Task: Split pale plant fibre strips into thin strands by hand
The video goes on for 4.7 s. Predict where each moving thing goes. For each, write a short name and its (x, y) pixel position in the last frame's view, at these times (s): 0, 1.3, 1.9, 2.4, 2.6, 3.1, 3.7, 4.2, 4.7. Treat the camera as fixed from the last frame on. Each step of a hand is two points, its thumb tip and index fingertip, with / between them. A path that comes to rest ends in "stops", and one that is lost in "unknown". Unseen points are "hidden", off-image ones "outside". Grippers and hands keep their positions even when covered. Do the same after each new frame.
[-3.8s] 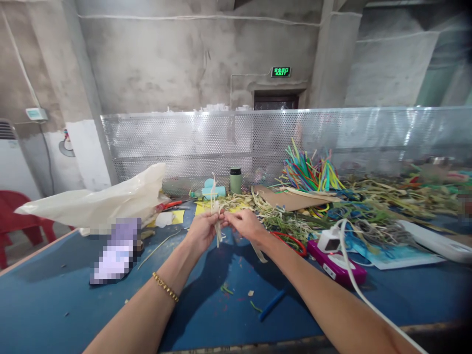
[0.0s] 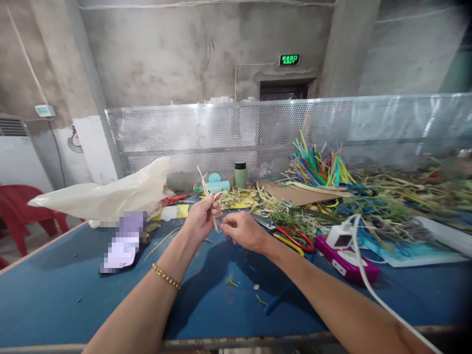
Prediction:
bundle of pale plant fibre strips: (211, 204) (217, 203) (212, 199) (214, 200) (214, 201) (210, 205) (207, 204) (212, 207) (229, 209)
left hand: (215, 197)/(220, 196) (220, 200)/(225, 196) (219, 200)/(222, 197) (217, 199)/(224, 195) (215, 198)/(224, 195) (212, 199)/(219, 196) (210, 199)/(210, 201) (222, 198)/(219, 207) (239, 212)/(233, 222)
right hand: (222, 227)/(226, 237) (223, 220)/(228, 233) (220, 222)/(225, 240) (220, 222)/(223, 235) (223, 228)/(223, 237) (221, 243)/(222, 252) (220, 247)/(222, 258) (219, 226)/(228, 240) (233, 205)/(229, 204)

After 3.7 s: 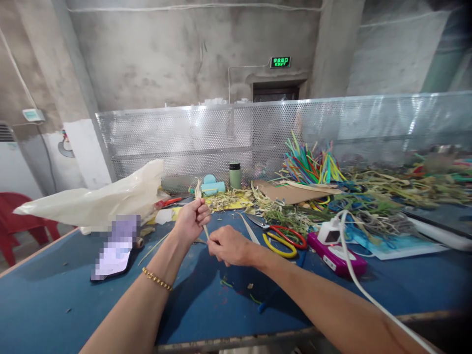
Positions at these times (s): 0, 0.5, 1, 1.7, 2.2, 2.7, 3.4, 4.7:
bundle of pale plant fibre strips: (200, 206) (205, 208) (222, 209) (216, 210) (217, 218) (217, 217) (221, 216) (213, 204)
left hand: (204, 200)/(203, 202) (215, 198)/(212, 208) (232, 212)/(226, 222) (222, 212)/(221, 221) (231, 218)/(225, 227) (227, 219)/(225, 225) (228, 220)/(227, 227) (219, 202)/(220, 207)
right hand: (214, 247)/(216, 259) (212, 227)/(222, 240) (225, 206)/(222, 205) (245, 184)/(245, 188) (224, 221)/(224, 223) (228, 218)/(225, 219) (229, 217)/(229, 220) (254, 201)/(254, 206)

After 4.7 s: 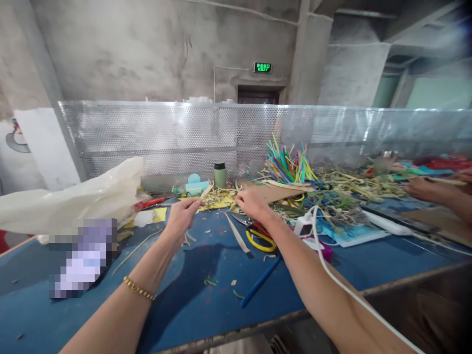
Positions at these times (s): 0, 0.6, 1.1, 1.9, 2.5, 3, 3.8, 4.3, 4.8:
bundle of pale plant fibre strips: (198, 203) (195, 198) (196, 202) (201, 204) (203, 205) (204, 206) (219, 208) (227, 209) (197, 204)
left hand: (204, 201)/(205, 205) (204, 196)/(203, 199) (206, 199)/(204, 203) (210, 203)/(209, 207) (211, 204)/(211, 208) (212, 204)/(211, 209) (224, 210)/(227, 214) (232, 213)/(234, 218) (204, 199)/(205, 202)
right hand: (238, 199)/(238, 204) (254, 202)/(255, 208) (249, 201)/(246, 204) unknown

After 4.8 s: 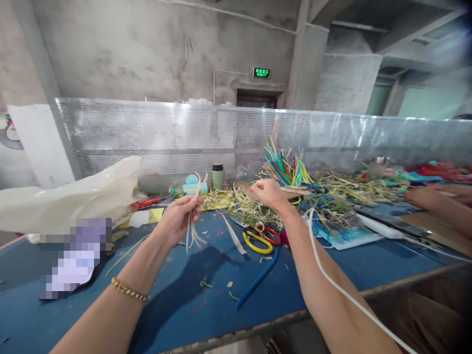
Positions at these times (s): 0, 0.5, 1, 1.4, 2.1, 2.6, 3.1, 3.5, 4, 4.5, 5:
bundle of pale plant fibre strips: (194, 205) (197, 204) (191, 202) (184, 200) (189, 203) (202, 210) (202, 213) (201, 214) (201, 213) stops
left hand: (201, 199)/(203, 202) (203, 200)/(204, 204) (199, 199)/(198, 203) (193, 197)/(192, 200) (198, 202)/(196, 204) (212, 208)/(203, 218) (212, 214)/(210, 218) (211, 214)/(213, 220) (211, 214)/(213, 221) (208, 212)/(209, 218) (200, 212)/(203, 218)
right hand: (253, 189)/(252, 194) (211, 212)/(206, 211) (224, 202)/(222, 207) (233, 196)/(237, 203) (263, 198)/(261, 201) (201, 219)/(198, 217) (205, 208)/(208, 211) (205, 207)/(211, 212) (208, 206)/(212, 207) (216, 208)/(218, 210) (215, 211)/(216, 215)

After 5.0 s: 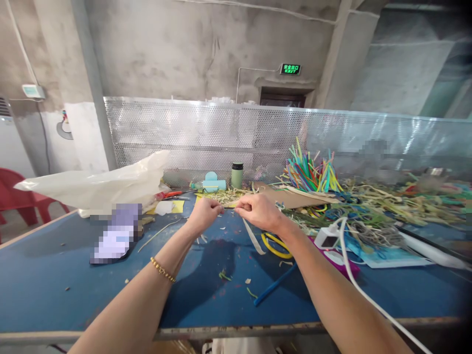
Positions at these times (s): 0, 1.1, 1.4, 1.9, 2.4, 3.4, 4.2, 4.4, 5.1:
bundle of pale plant fibre strips: (223, 206) (224, 204) (231, 209) (230, 201) (225, 203) (239, 209) (238, 209) (236, 207) (234, 208)
left hand: (222, 209)/(224, 215) (222, 201)/(223, 207) (227, 218)/(226, 227) (232, 205)/(233, 213) (223, 202)/(218, 212) (243, 216)/(244, 224) (232, 219)/(233, 227) (240, 212)/(241, 221) (229, 218)/(228, 227)

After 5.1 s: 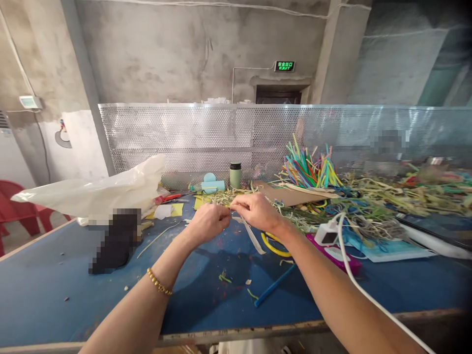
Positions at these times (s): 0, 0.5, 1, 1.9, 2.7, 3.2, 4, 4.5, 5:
bundle of pale plant fibre strips: (231, 209) (221, 207) (225, 203) (220, 204) (224, 206) (217, 207) (224, 208) (225, 212) (224, 207)
left hand: (226, 220)/(225, 229) (220, 206)/(216, 214) (231, 206)/(231, 214) (223, 199)/(227, 200) (228, 204)/(230, 203) (220, 201)/(219, 204) (230, 209)/(226, 216) (228, 222)/(231, 225) (224, 211)/(226, 220)
right hand: (232, 208)/(234, 214) (224, 215)/(227, 223) (231, 207)/(231, 213) (228, 204)/(225, 206) (230, 205)/(240, 210) (222, 207)/(221, 211) (230, 206)/(231, 207) (231, 208)/(225, 205) (231, 203)/(224, 197)

